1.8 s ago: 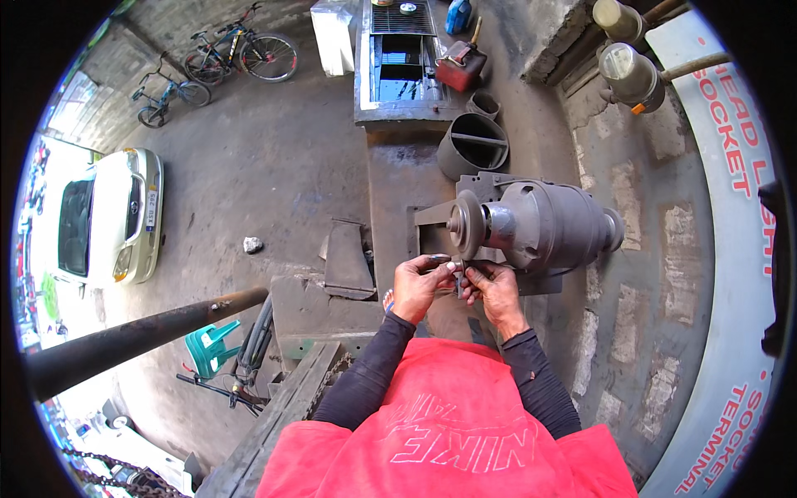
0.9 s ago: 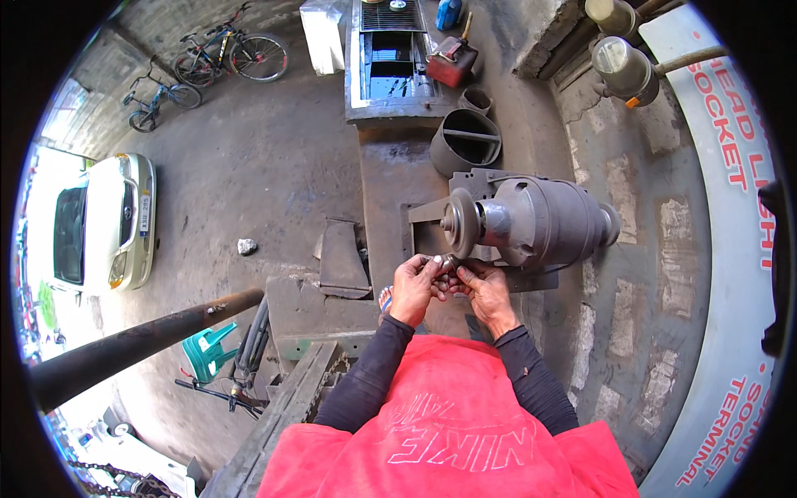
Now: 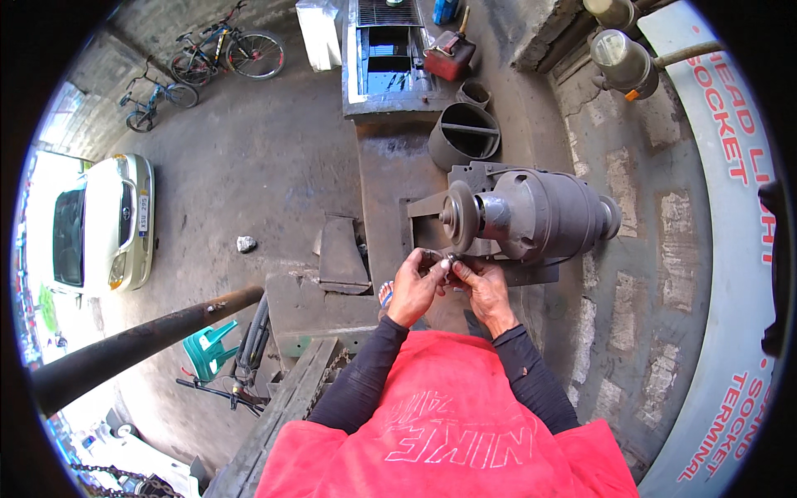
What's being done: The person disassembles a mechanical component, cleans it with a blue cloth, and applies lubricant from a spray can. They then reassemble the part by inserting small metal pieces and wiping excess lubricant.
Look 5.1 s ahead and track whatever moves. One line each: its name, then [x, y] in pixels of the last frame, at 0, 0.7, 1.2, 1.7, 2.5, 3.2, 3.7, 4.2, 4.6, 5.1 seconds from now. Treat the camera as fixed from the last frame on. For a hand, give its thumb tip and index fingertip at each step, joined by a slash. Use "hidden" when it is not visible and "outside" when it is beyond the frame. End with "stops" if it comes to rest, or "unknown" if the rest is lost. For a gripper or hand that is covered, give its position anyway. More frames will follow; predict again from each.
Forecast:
metal solenoid plunger: [447, 264] [445, 260] [444, 263] [450, 262] [445, 312] outside outside outside outside outside
left hand: [446, 260]/[443, 263] [435, 250]/[444, 261] [434, 255]/[445, 261] [442, 253]/[452, 259] [446, 316]/[429, 321] outside outside outside outside outside
right hand: [456, 264]/[448, 260] [455, 263]/[450, 258] [456, 260]/[451, 255] [463, 261]/[456, 256] [517, 249]/[510, 253] outside outside outside outside outside

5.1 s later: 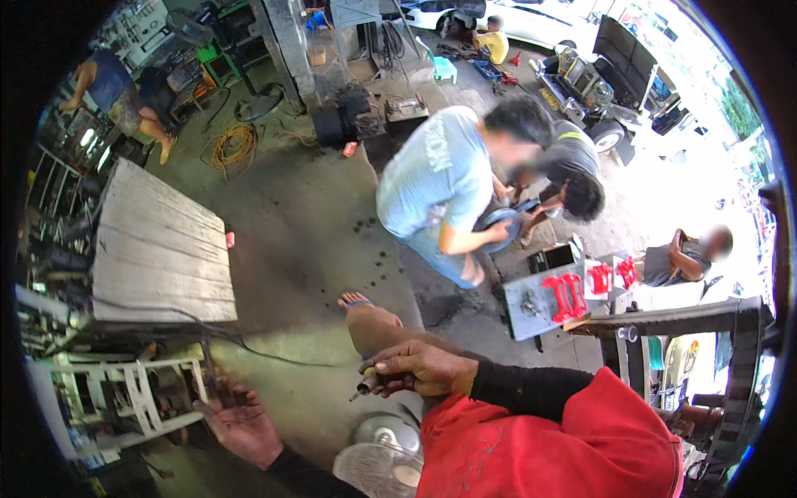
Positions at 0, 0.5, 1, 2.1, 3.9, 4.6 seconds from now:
metal solenoid plunger: [369, 382] [159, 200] [135, 150] [152, 86] [149, 95] [148, 100]
left hand: [197, 406]/[205, 374] [140, 313]/[158, 310] [113, 177]/[130, 179] [143, 127]/[154, 130] [144, 126]/[155, 130] [138, 137]/[149, 141]
right hand: [379, 363]/[362, 367] [173, 182]/[163, 198] [147, 138]/[140, 147] [161, 78]/[154, 85] [158, 86]/[153, 93] [157, 92]/[153, 99]

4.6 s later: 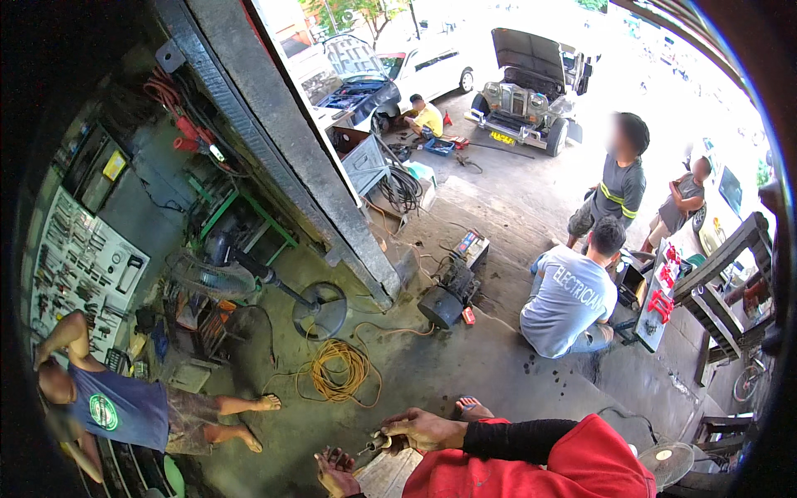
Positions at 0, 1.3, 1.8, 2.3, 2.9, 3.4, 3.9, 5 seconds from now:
metal solenoid plunger: [376, 442] [348, 426] [256, 432] [229, 476] outside [160, 492] [138, 416] [157, 378]
left hand: [312, 456]/[324, 449] [291, 479]/[301, 468] [253, 490]/[254, 476] outside outside outside [145, 428]/[151, 427] [148, 325]/[148, 325]
right hand: [384, 428]/[374, 435] [347, 420]/[344, 429] [245, 423]/[252, 432] [218, 474]/[228, 481] outside [156, 486]/[159, 491] [137, 412]/[139, 415] [154, 378]/[160, 377]

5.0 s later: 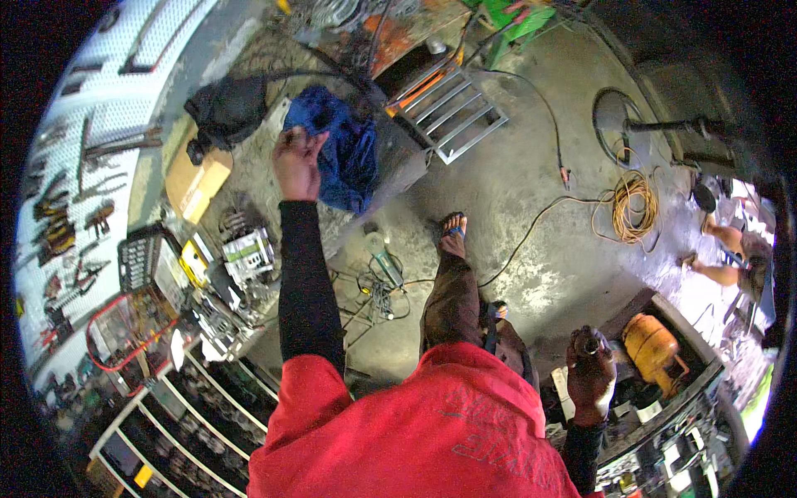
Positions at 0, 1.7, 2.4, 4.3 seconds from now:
metal solenoid plunger: [589, 345] hidden hidden [635, 465]
blue cloth: [336, 147] [651, 460] [642, 479] [650, 475]
left hand: [300, 133]/[301, 134] [650, 455]/[652, 458] [642, 477]/[645, 480] [651, 469]/[652, 472]
right hand: [590, 353]/[583, 334] [629, 464]/[634, 465] [645, 476]/[647, 472] [625, 476]/[622, 477]

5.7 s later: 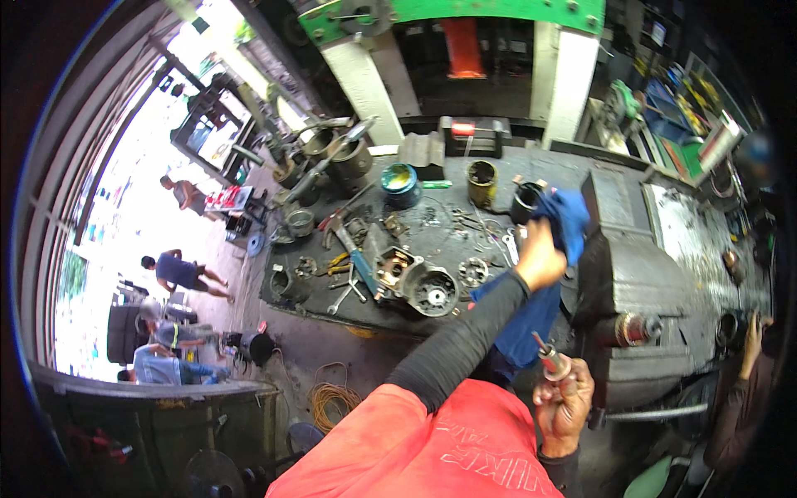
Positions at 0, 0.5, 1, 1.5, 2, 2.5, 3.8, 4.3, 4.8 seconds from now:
metal solenoid plunger: [552, 361] [422, 274] [408, 272] [383, 266] [390, 268] [394, 273] [393, 266] stops
blue cloth: [548, 268] [505, 253] [505, 253] [505, 253] [505, 253] [505, 253] [539, 292] [549, 283] [533, 273]
starter motor housing: [416, 283] [416, 283] [415, 287] [393, 272] [382, 267] [398, 277] stops
left hand: [553, 257]/[542, 224] [407, 363]/[428, 347] [369, 302]/[386, 286] [373, 290]/[386, 276] unknown
right hand: [572, 376]/[564, 361] [442, 286]/[449, 269] [421, 284]/[431, 270] [391, 286]/[388, 265] [398, 288]/[396, 268] [408, 280]/[416, 220] [519, 332]/[539, 327] [600, 294]/[589, 280] [582, 273]/[589, 264]

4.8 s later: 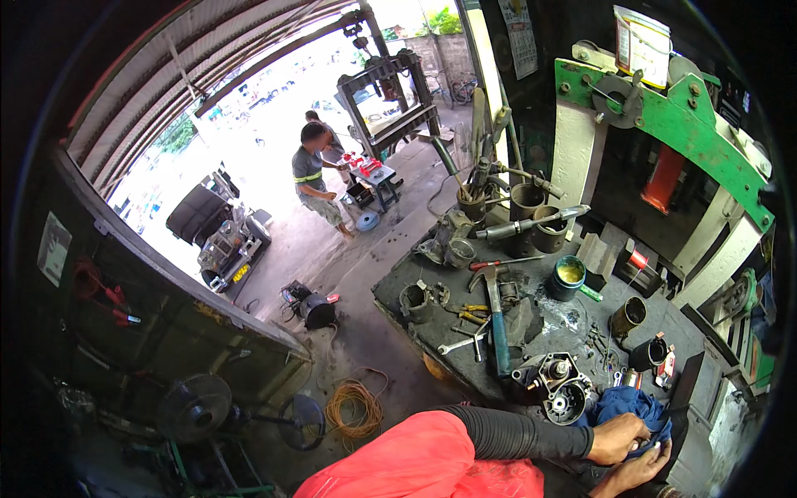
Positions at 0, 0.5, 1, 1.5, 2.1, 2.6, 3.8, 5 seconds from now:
blue cloth: [626, 417] [648, 431] [636, 424] [630, 428] [631, 430] [627, 436] [642, 420] [640, 431]
small metal solenoid cover: hidden [653, 438] hidden hidden hidden [634, 410] hidden hidden
left hand: [637, 440]/[644, 436] [638, 427]/[639, 423] [660, 418]/[652, 419] [652, 422]/[654, 408] [655, 389]/[653, 377] [655, 372]/[641, 374] [660, 402]/[641, 407] [658, 415]/[648, 407]
right hand: [660, 438]/[666, 432] [669, 447]/[677, 435] [657, 436]/[662, 427] [643, 434]/[643, 427] [645, 444]/[644, 430] [647, 464]/[644, 444] [644, 418]/[654, 408] [658, 422]/[658, 416]

